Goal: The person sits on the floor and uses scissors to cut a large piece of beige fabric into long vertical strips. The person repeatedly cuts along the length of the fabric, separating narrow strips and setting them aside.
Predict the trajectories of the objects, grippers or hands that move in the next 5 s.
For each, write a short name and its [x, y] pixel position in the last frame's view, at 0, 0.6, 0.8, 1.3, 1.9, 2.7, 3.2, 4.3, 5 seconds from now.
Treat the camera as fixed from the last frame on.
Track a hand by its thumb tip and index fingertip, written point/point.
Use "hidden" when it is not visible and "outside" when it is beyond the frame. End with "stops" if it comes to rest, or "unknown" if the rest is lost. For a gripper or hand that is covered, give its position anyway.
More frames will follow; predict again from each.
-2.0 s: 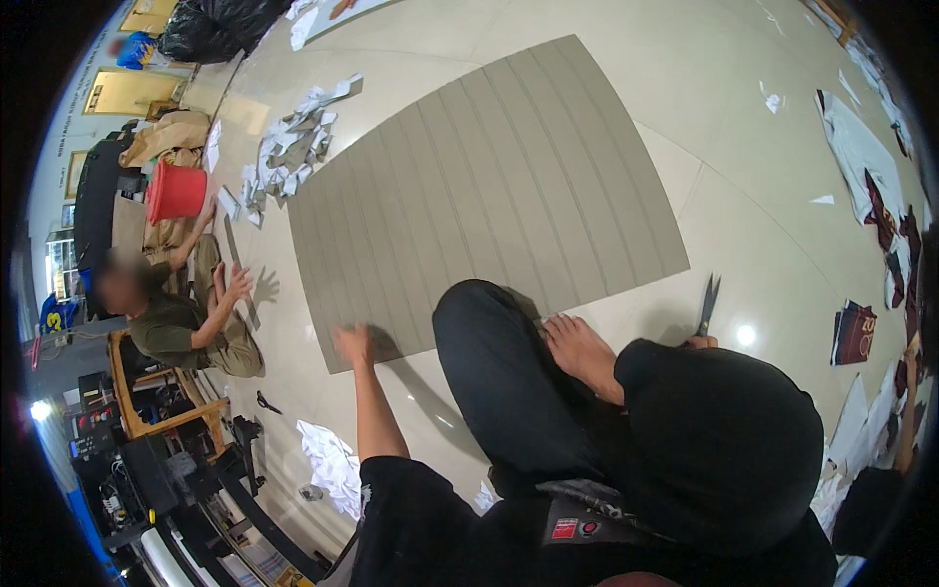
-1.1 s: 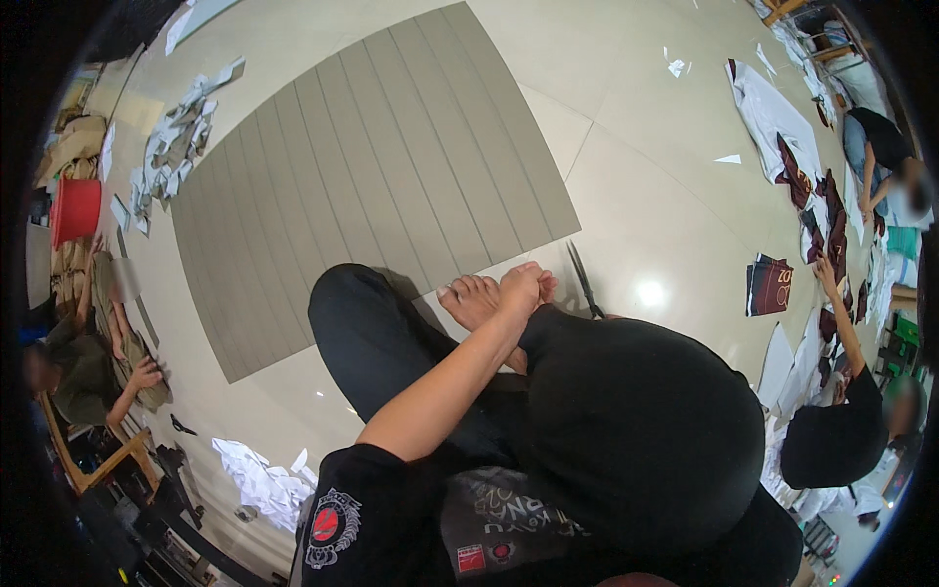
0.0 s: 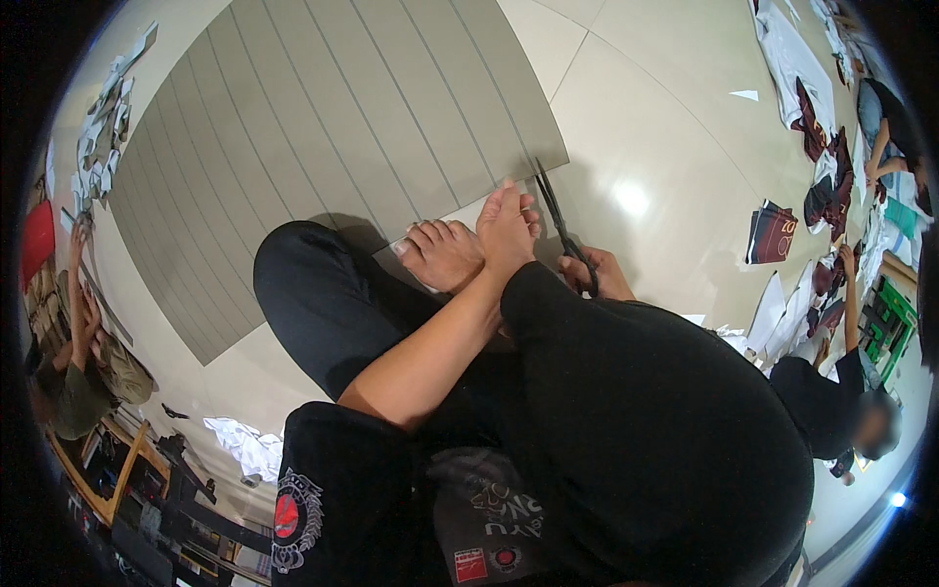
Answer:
black scissors: [560, 226] [556, 221] [554, 221] [554, 219] [554, 219] [554, 218] [555, 212] [549, 197] [543, 183]
left hand: [507, 181]/[516, 189] [524, 172]/[528, 188] [524, 174]/[527, 187] [524, 173]/[527, 188] [525, 172]/[528, 187] [525, 174]/[528, 187] [515, 173]/[527, 186] stops
right hand: [561, 259]/[571, 276] [553, 249]/[561, 265] [549, 246]/[558, 263] [549, 242]/[560, 261] [548, 242]/[563, 263] [549, 245]/[562, 263] [550, 240]/[560, 255] [544, 225]/[553, 239] [540, 215]/[550, 229]

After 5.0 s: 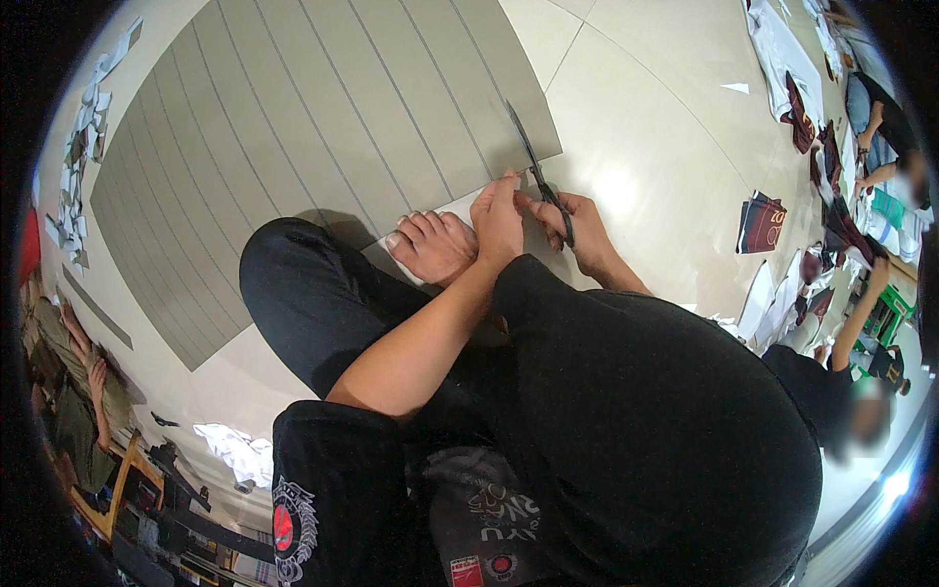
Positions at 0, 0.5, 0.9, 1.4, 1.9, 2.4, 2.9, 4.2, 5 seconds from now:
black scissors: [538, 175] [535, 163] [534, 162] [533, 164] [532, 163] [526, 140] [523, 137] [525, 139] [515, 115]
right hand: [535, 206]/[544, 221] [527, 186]/[536, 205] [526, 182]/[536, 204] [526, 184]/[537, 207] [526, 186]/[538, 208] [521, 159]/[532, 184] [516, 157]/[526, 179] [516, 160]/[528, 181] [506, 135]/[525, 160]

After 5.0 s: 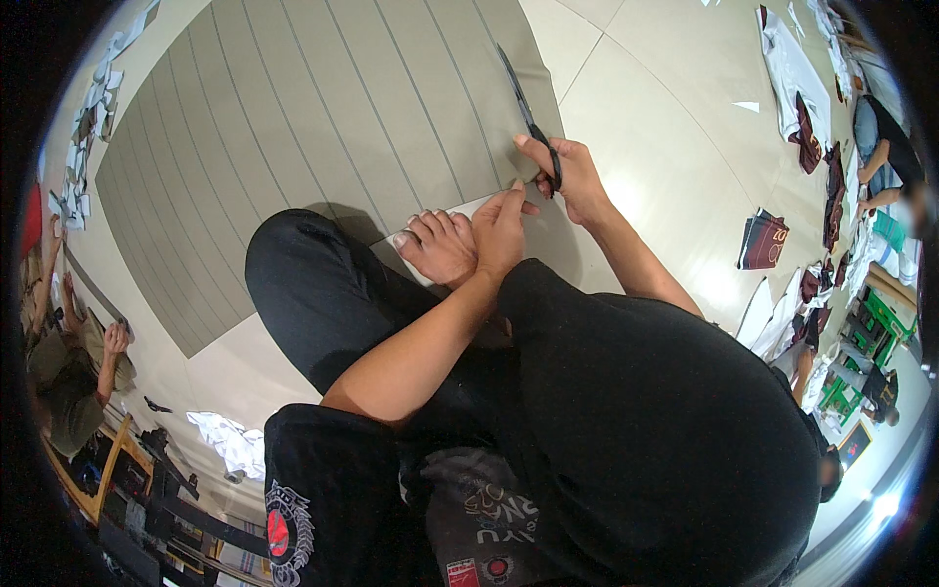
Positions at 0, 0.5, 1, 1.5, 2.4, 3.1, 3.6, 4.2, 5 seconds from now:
black scissors: [530, 122] [530, 125] [529, 124] [522, 102] [521, 106] [515, 83] [515, 85] [505, 61] [504, 60]
right hand: [521, 141]/[537, 167] [518, 144]/[534, 166] [517, 146]/[533, 167] [513, 120]/[539, 147] [511, 122]/[530, 147] [503, 97]/[524, 121] [500, 102]/[519, 122] [496, 78]/[517, 102] [492, 78]/[512, 99]

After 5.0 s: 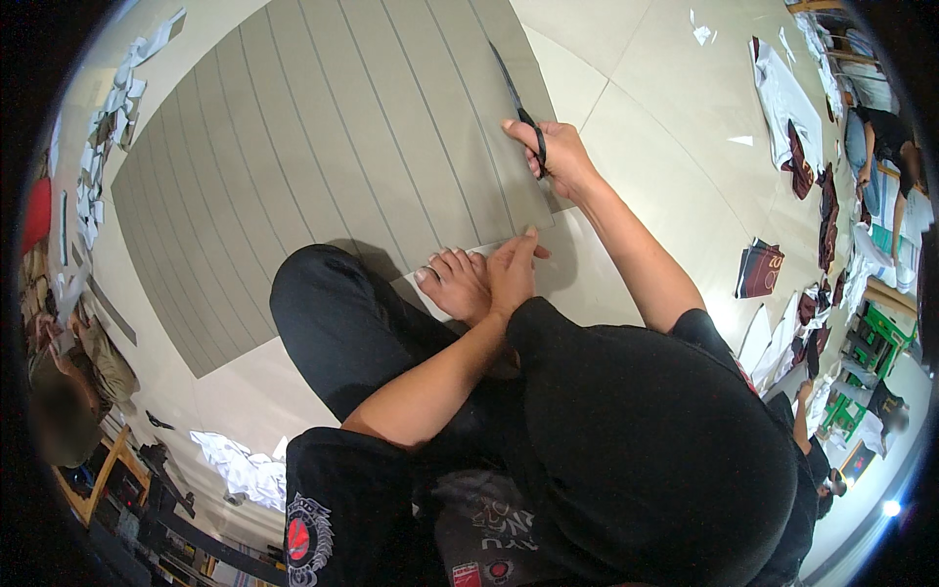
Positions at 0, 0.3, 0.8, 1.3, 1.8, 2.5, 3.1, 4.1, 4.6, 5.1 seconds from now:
black scissors: [519, 107] [512, 89] [510, 88] [508, 85] [501, 64] [501, 69] [493, 53] [493, 50] [487, 37] [487, 37]
right hand: [508, 125]/[526, 144] [502, 106]/[521, 128] [498, 105]/[518, 125] [497, 101]/[517, 121] [491, 81]/[511, 102] [489, 86]/[511, 104] [485, 72]/[503, 90] [483, 73]/[504, 88] [478, 54]/[497, 73] [475, 55]/[498, 71]

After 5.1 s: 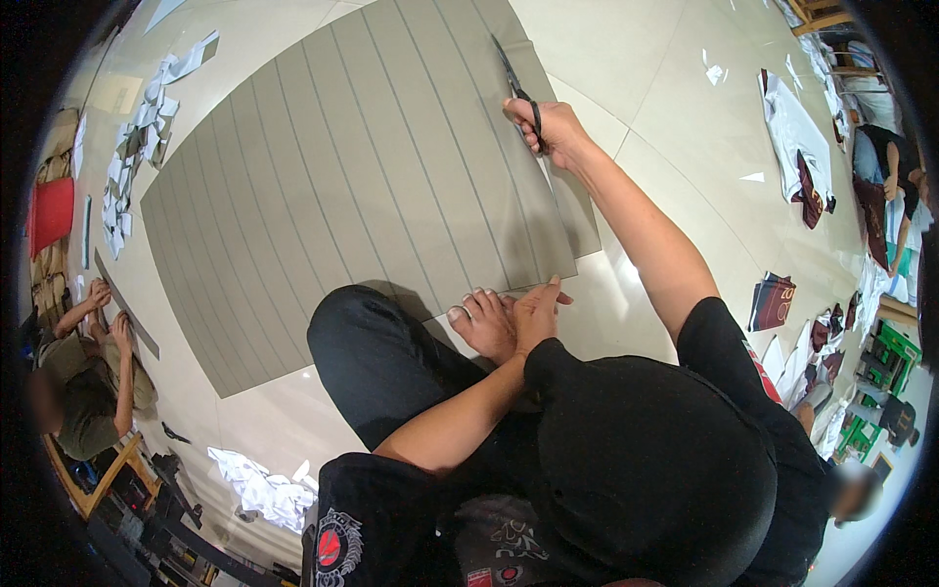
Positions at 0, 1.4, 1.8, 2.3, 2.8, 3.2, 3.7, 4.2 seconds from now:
black scissors: [516, 88] [508, 69] [508, 71] [507, 56] [502, 54] [502, 57] [501, 47] [497, 43]
right hand: [506, 106]/[527, 121] [502, 87]/[517, 102] [498, 85]/[515, 100] [499, 74]/[514, 89] [494, 72]/[510, 85] [492, 74]/[509, 85] [493, 63]/[508, 77] [488, 58]/[503, 70]

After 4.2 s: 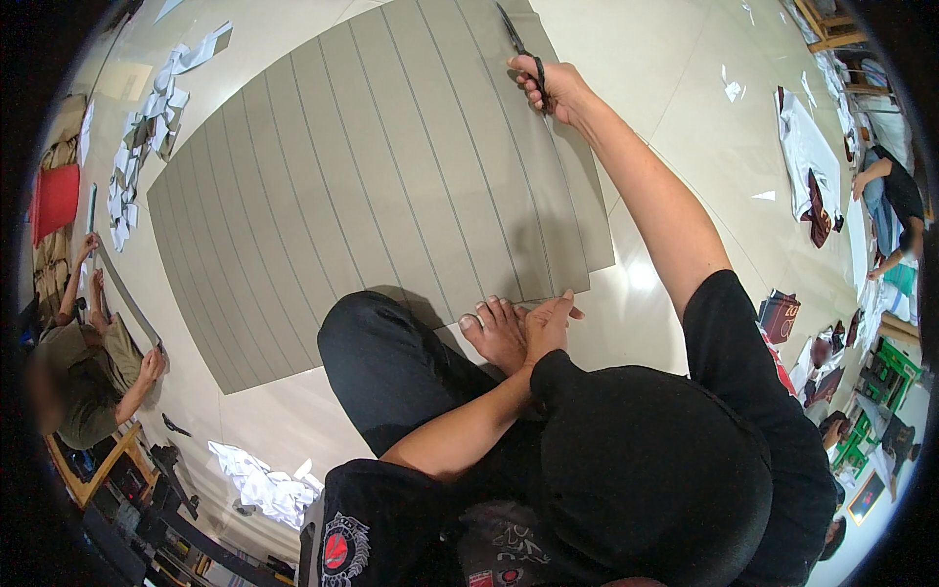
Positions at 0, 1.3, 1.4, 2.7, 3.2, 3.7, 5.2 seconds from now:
black scissors: [521, 50] [516, 39] [516, 39] [515, 31] [511, 30] [513, 31] [503, 14]
right hand: [510, 65]/[525, 77] [505, 51]/[521, 65] [505, 51]/[521, 65] [501, 39]/[515, 53] [496, 38]/[513, 52] [499, 40]/[517, 52] [494, 26]/[509, 39]

